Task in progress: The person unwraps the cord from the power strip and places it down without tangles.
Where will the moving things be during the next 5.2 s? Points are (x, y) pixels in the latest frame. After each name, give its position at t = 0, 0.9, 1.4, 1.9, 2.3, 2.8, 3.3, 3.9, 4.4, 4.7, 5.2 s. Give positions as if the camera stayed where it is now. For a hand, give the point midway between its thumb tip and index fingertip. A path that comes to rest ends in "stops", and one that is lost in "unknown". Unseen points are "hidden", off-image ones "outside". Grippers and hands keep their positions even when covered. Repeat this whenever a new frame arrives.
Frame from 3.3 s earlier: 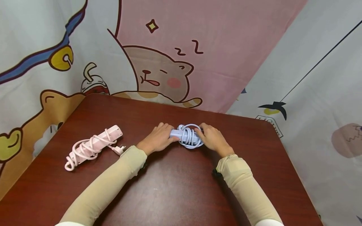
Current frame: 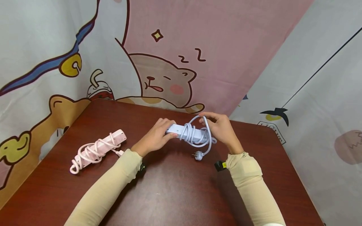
light blue power strip with cord: (188, 133) (186, 134) (184, 132) (182, 127) (176, 123) (174, 121) (175, 123) (175, 125) (176, 126) (177, 125) (174, 123)
left hand: (181, 131) (179, 132) (177, 130) (173, 126) (168, 122) (166, 121) (167, 123) (168, 124) (169, 124) (169, 124) (167, 122)
right hand: (205, 117) (206, 116) (212, 118) (213, 122) (212, 128) (211, 133) (212, 130) (217, 115) (218, 106) (220, 107) (222, 114)

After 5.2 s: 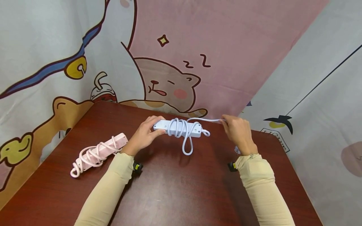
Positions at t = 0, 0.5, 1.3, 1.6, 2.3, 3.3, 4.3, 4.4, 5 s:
right hand: (226, 120) (224, 131) (212, 147) (212, 149) (211, 148) (183, 145) (190, 126) (192, 124) (206, 121)

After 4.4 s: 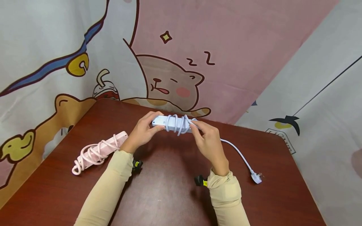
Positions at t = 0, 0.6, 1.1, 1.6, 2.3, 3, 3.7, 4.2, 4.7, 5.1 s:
light blue power strip with cord: (175, 124) (177, 127) (177, 127) (173, 123) (169, 120) (169, 119) (169, 120) (170, 120) (172, 122) (173, 123)
left hand: (168, 122) (169, 124) (169, 124) (164, 121) (161, 118) (161, 118) (162, 118) (162, 118) (163, 119) (165, 120)
right hand: (194, 124) (209, 121) (212, 123) (208, 129) (205, 133) (202, 138) (198, 144) (203, 135) (217, 123) (221, 123)

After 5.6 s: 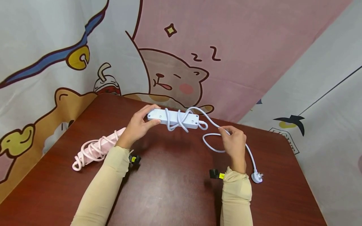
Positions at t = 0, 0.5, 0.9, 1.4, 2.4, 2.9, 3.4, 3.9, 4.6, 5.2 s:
light blue power strip with cord: (173, 118) (168, 114) (167, 113) (166, 113) (169, 114) (170, 114) (173, 120) (173, 122) (169, 114) (166, 112)
left hand: (164, 115) (159, 111) (158, 111) (158, 110) (161, 112) (161, 112) (165, 115) (165, 116) (158, 111) (157, 109)
right hand: (225, 128) (221, 143) (224, 149) (234, 151) (193, 131) (198, 124) (207, 118) (209, 120) (207, 124) (202, 134)

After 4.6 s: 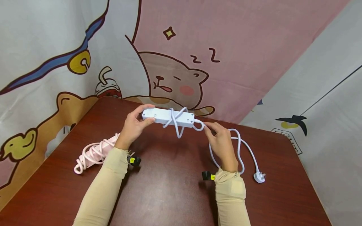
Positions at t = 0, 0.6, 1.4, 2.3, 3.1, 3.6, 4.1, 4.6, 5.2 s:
light blue power strip with cord: (169, 116) (166, 114) (167, 115) (176, 132) (170, 120) (165, 112) stops
left hand: (158, 113) (157, 111) (158, 112) (168, 124) (160, 114) (155, 109) stops
right hand: (208, 126) (202, 136) (200, 134) (222, 125) (216, 139) (215, 146) (217, 147) (194, 130) (187, 133)

